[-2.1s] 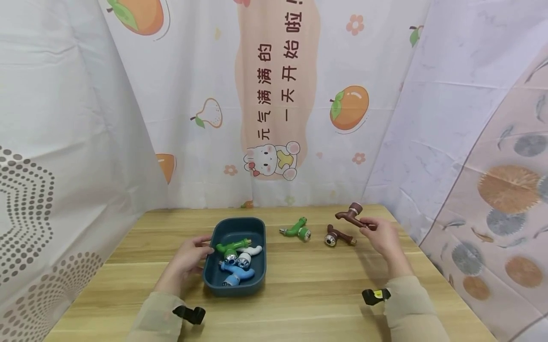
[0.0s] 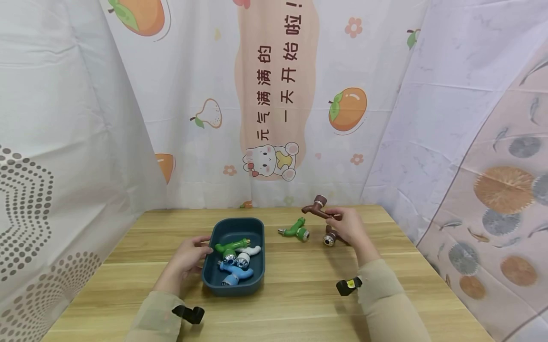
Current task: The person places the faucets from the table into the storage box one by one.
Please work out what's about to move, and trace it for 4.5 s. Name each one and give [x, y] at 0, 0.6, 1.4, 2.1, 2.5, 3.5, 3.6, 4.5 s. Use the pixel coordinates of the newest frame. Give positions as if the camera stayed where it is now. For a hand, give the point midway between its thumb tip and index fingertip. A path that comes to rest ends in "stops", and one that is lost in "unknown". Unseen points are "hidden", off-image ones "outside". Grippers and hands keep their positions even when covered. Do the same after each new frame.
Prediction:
brown faucet: [317, 208] [304, 207] [289, 210] [275, 212] [267, 213] [246, 221] [244, 221] [239, 234]
right hand: [326, 217] [314, 216] [297, 218] [284, 219] [274, 221] [252, 227] [250, 228] [244, 232]

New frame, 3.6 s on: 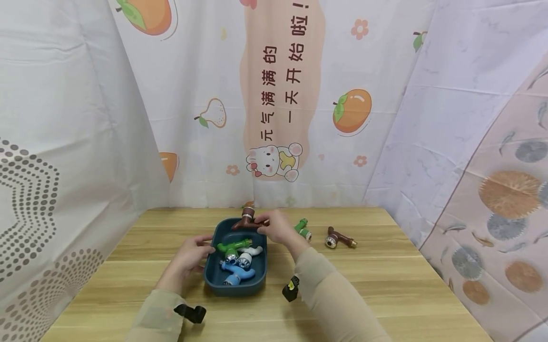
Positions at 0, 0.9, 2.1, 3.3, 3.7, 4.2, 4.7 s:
brown faucet: [247, 221] [242, 234] [236, 237] stops
right hand: [253, 228] [247, 232] [253, 227] [273, 217] [281, 216] [290, 213] [299, 211]

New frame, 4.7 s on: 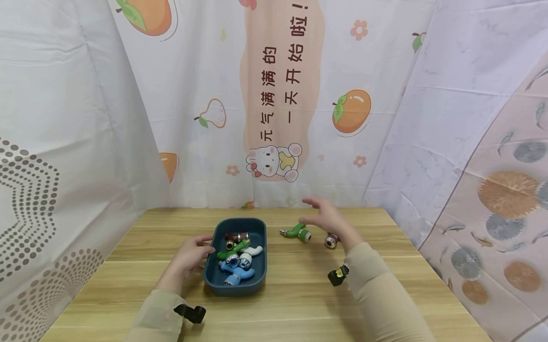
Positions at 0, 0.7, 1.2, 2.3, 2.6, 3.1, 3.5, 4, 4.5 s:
right hand: [299, 211] [314, 211] [321, 215] [332, 229] [332, 232] [330, 236] stops

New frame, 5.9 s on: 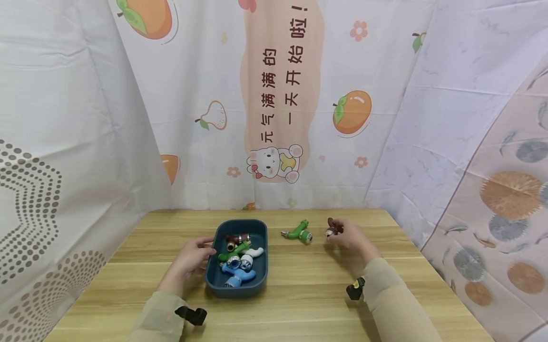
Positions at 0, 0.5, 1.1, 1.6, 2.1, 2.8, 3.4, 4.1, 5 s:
brown faucet: [334, 228] [330, 224] [323, 222] [316, 222] [306, 220] [290, 221] [278, 222] [265, 230] [250, 245]
right hand: [329, 232] [325, 229] [318, 226] [310, 225] [300, 225] [283, 228] [270, 229] [258, 236] [245, 248]

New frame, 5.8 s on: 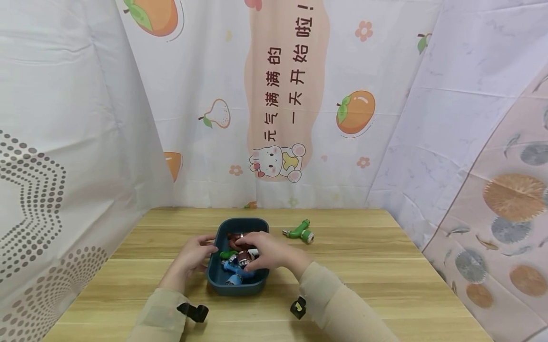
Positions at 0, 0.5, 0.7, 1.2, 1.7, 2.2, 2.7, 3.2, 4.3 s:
brown faucet: [242, 253] [241, 255] [241, 256] [247, 269] stops
right hand: [236, 259] [235, 261] [235, 263] [237, 258] [240, 253] [246, 242] [256, 226] [267, 216] [288, 211]

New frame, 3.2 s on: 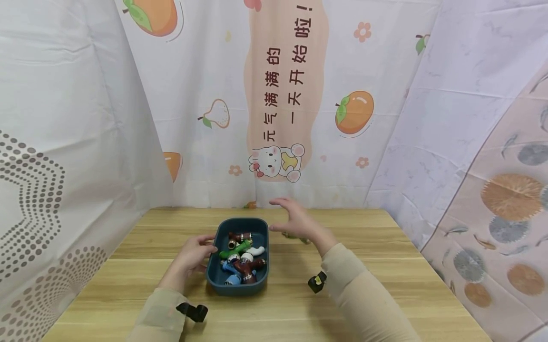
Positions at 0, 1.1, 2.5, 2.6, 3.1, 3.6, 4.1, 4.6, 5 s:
right hand: [267, 216] [287, 211] [299, 224] [300, 226] [299, 232] [297, 237] stops

